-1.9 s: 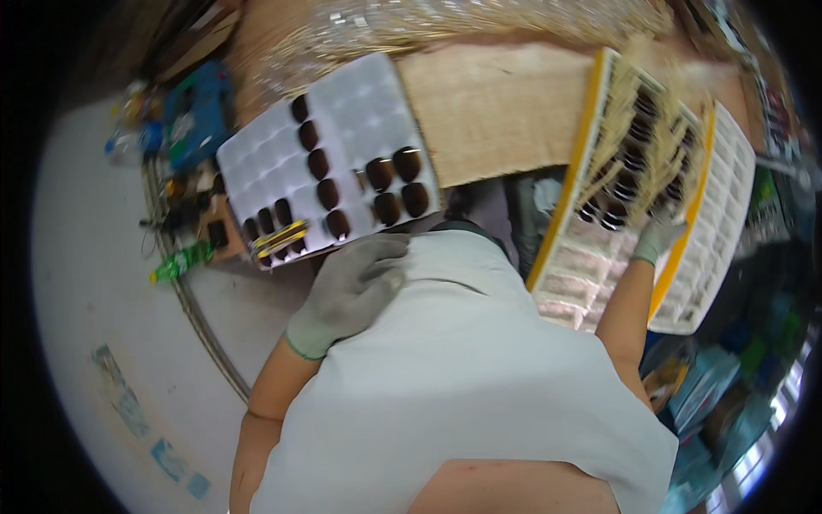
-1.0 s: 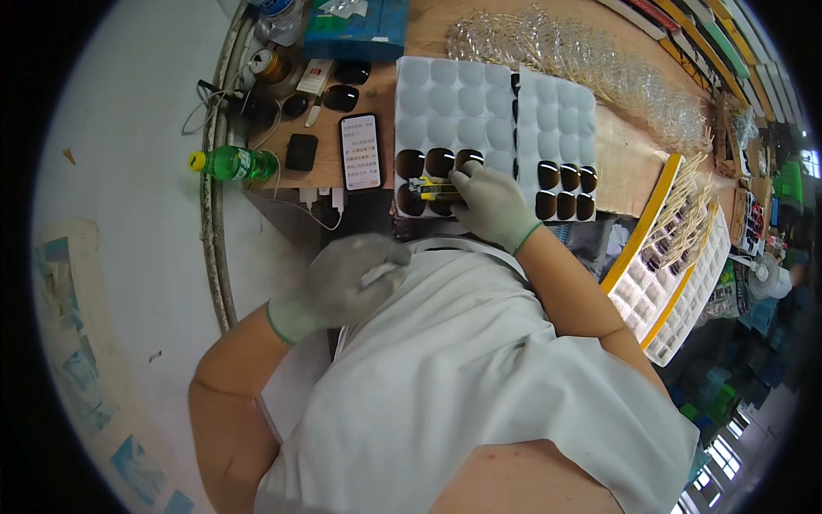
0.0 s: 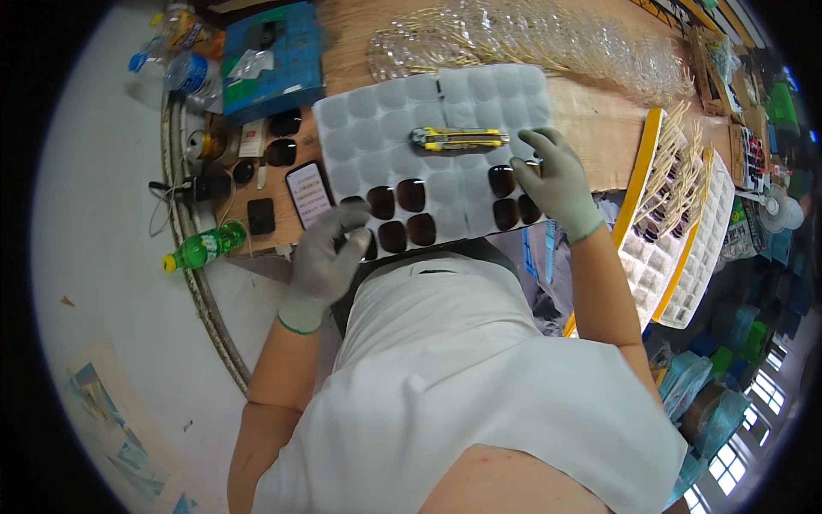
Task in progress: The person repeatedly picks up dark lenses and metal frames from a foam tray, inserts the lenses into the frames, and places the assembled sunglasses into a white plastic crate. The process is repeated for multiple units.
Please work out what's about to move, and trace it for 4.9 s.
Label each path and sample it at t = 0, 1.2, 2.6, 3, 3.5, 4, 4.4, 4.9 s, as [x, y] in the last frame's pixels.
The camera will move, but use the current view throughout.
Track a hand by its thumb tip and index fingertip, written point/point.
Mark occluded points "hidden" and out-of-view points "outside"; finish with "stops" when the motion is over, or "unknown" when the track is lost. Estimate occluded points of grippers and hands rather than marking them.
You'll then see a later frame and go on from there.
clear sunglasses frame with gold arms: hidden [404, 212] [524, 251] [557, 237] [469, 280] [420, 292] [460, 296] [562, 204]
dark sunglass lens: [501, 180] [497, 179] [505, 231] [533, 209] [471, 249] [448, 263] [467, 282] [542, 230]
left hand: [361, 234]/[365, 221] [399, 259]/[401, 244] [502, 268]/[505, 254] [538, 250]/[537, 249] [461, 288]/[466, 284] [426, 300]/[433, 268] [449, 300]/[455, 273] [416, 193]/[387, 179]
right hand: [520, 160]/[524, 135] [503, 198]/[511, 172] [539, 240]/[525, 217] [563, 215]/[542, 224] [495, 258]/[477, 265] [446, 297]/[436, 277] [467, 298]/[481, 249] [554, 250]/[559, 176]

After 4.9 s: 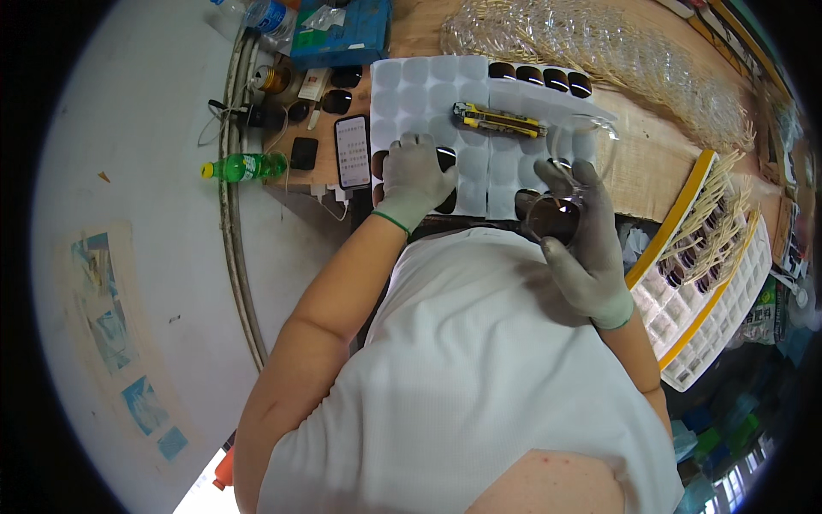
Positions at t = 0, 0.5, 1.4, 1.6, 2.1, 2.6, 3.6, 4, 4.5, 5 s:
clear sunglasses frame with gold arms: [565, 184] [477, 208] [396, 246] [418, 232] [499, 225] [615, 175] [622, 170] stops
clear sunglasses frame with gold arms: hidden hidden hidden hidden hidden hidden [430, 208] [410, 203] [493, 221] [398, 224]
dark sunglass lens: [443, 159] [461, 214] [394, 249] [415, 234] [498, 231] hidden hidden hidden hidden hidden
dark sunglass lens: [527, 203] [527, 203] [527, 203] [527, 203] [527, 203] [527, 203] [529, 201] [482, 213] [503, 220] [405, 219]
left hand: [449, 165]/[425, 146] [442, 214]/[446, 199] [362, 257]/[375, 260] [392, 251]/[406, 246] [474, 247]/[490, 226] [421, 33]/[413, 33] [408, 232]/[419, 213] [403, 228]/[416, 219] [480, 243]/[484, 245] [381, 242]/[393, 238]
right hand: [556, 238]/[575, 165] [478, 244]/[472, 231] [410, 270]/[401, 251] [421, 260]/[419, 243] [492, 258]/[496, 246] [618, 180]/[619, 180] [531, 214]/[543, 195] [499, 226]/[508, 209] [526, 221]/[529, 192] [498, 165]/[501, 156]

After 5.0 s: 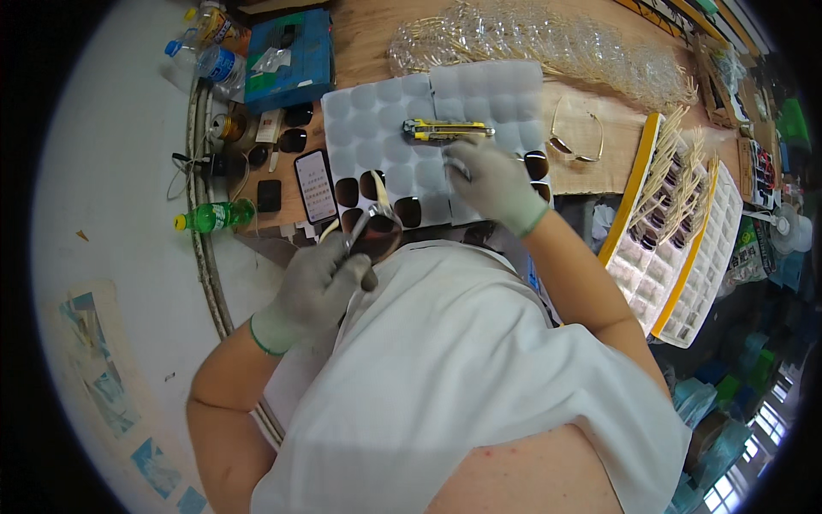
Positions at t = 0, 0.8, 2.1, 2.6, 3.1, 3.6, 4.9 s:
yellow utility knife: [448, 130] [431, 159] stops
clear sunglasses frame with gold arms: [369, 242] [351, 240] [396, 241] [387, 255] [482, 210] [479, 220] [396, 265]
dark sunglass lens: [375, 235] [351, 226] [389, 239] [377, 255] [487, 245] hidden hidden
dark sunglass lens: [407, 212] [407, 212] [407, 212] [407, 212] [410, 211] [464, 232] [391, 270]
left hand: [357, 262]/[367, 257] [339, 252]/[353, 245] [376, 260]/[388, 249] [367, 277]/[378, 246] [413, 224]/[393, 198] [453, 233]/[442, 212] [388, 292]/[384, 251]
right hand: [453, 171]/[454, 163] [463, 172]/[461, 162] [410, 259]/[412, 253] [387, 276]/[399, 235] [490, 269]/[487, 225] [482, 259]/[474, 230] [398, 297]/[404, 275]

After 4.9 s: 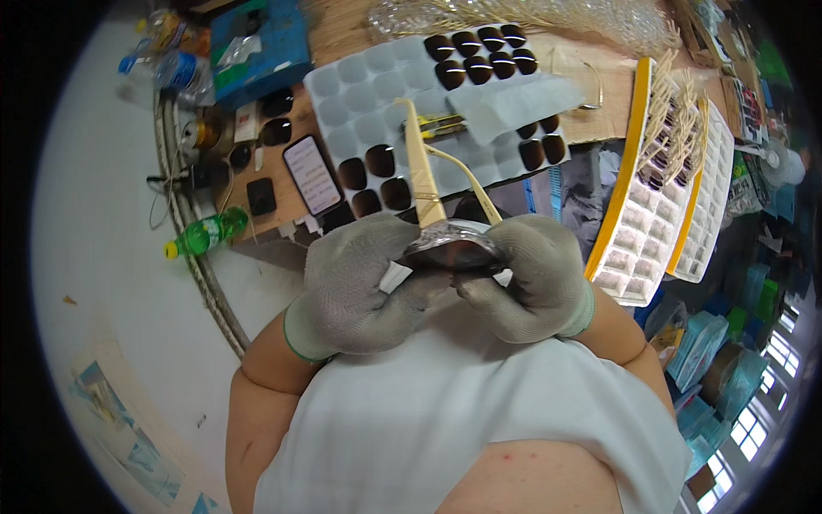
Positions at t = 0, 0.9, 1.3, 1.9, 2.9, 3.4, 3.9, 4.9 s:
clear sunglasses frame with gold arms: [452, 247] [561, 104] [579, 103] stops
clear sunglasses frame with gold arms: hidden [345, 43] [308, 14] [462, 214] [563, 186] [487, 209] [439, 227] [547, 168]
dark sunglass lens: [524, 126] [524, 126] [524, 126] [526, 120] [571, 184] [492, 205] [439, 228] [564, 203]
left hand: [452, 280]/[436, 233] [347, 30]/[342, 31] [319, 29]/[314, 29] [449, 239]/[460, 209] [560, 209]/[551, 203] [474, 226]/[472, 233] [429, 263]/[423, 223] [391, 160]/[367, 150]
right hand: [461, 283]/[466, 257] [568, 114]/[565, 104] [577, 132]/[580, 119] [527, 131]/[538, 115] [591, 184]/[568, 186] [511, 213]/[505, 222] [451, 258]/[447, 237] [557, 213]/[543, 177]

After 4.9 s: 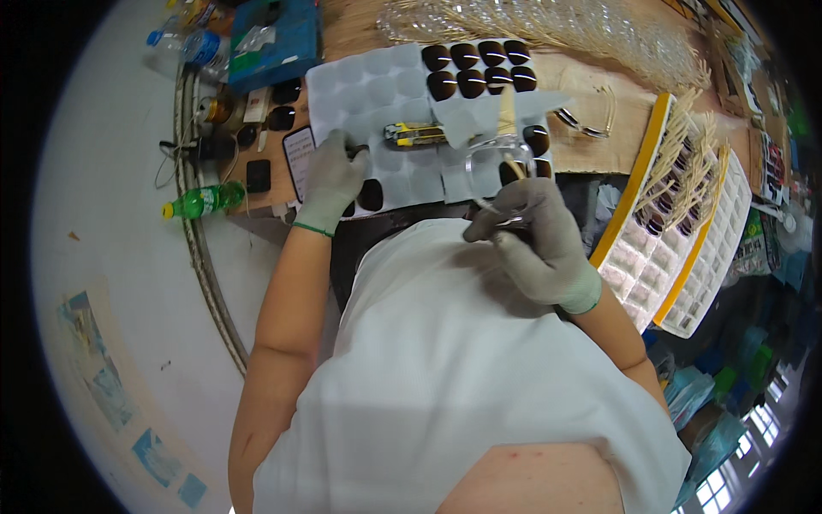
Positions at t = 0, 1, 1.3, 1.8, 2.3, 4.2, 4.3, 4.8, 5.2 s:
clear sunglasses frame with gold arms: [501, 190] [384, 248] [396, 256] [460, 275] [566, 145] hidden hidden hidden hidden
bunch of assembled sunglasses: hidden hidden hidden hidden hidden [653, 256] [659, 257] [665, 237] [667, 240]
dark sunglass lens: [358, 155] [382, 252] [392, 259] [458, 280] hidden hidden hidden hidden hidden
left hand: [372, 161]/[354, 148] [361, 258]/[371, 250] [368, 285]/[378, 257] [437, 300]/[461, 268] [498, 233]/[497, 202] [495, 211]/[492, 211] [503, 214]/[498, 213] [565, 222]/[531, 215] [562, 222]/[532, 212]
right hand: [506, 238]/[494, 199] [402, 272]/[390, 258] [408, 279]/[401, 264] [453, 296]/[445, 260] [581, 145]/[583, 122] [635, 256]/[646, 245] [649, 260]/[658, 249] [668, 243]/[667, 235] [670, 254]/[683, 259]

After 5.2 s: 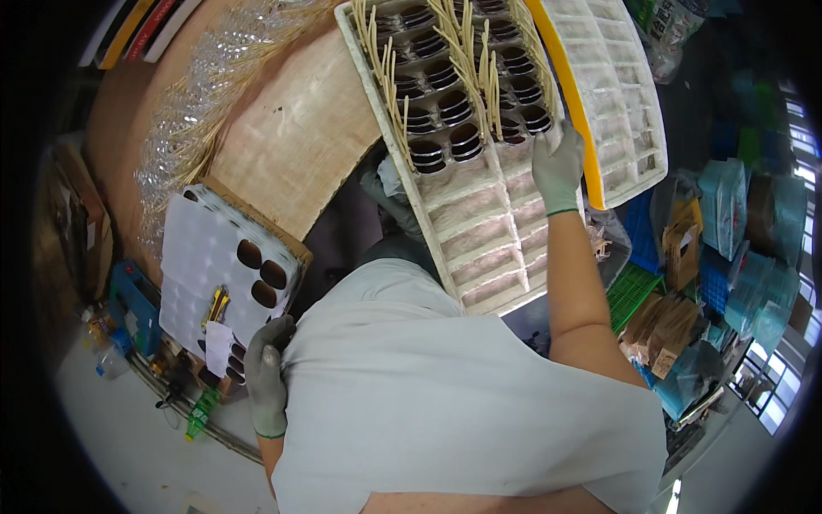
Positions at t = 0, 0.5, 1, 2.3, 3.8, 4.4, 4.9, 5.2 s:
yellow utility knife: [216, 306] [216, 306] [216, 306] [227, 301] [230, 352] [233, 337] [233, 334] [239, 327]
dark sunglass lens: hidden hidden hidden hidden [222, 375] [208, 321] stops
dark sunglass lens: hidden hidden [204, 376] [204, 376] [204, 376] [221, 353] [214, 341] [216, 313]
left hand: [269, 345]/[283, 320] [275, 363]/[279, 340] [252, 406]/[249, 389] [252, 370]/[244, 358] [226, 374]/[219, 369] [231, 353]/[218, 347] [210, 352]/[209, 343] [214, 340]/[204, 337]
right hand: [539, 136]/[567, 121] [384, 169]/[388, 140] [227, 343]/[208, 323] [233, 306]/[225, 295] [230, 370]/[218, 359] [217, 326]/[204, 309] [225, 330]/[214, 314] [238, 327]/[229, 311]

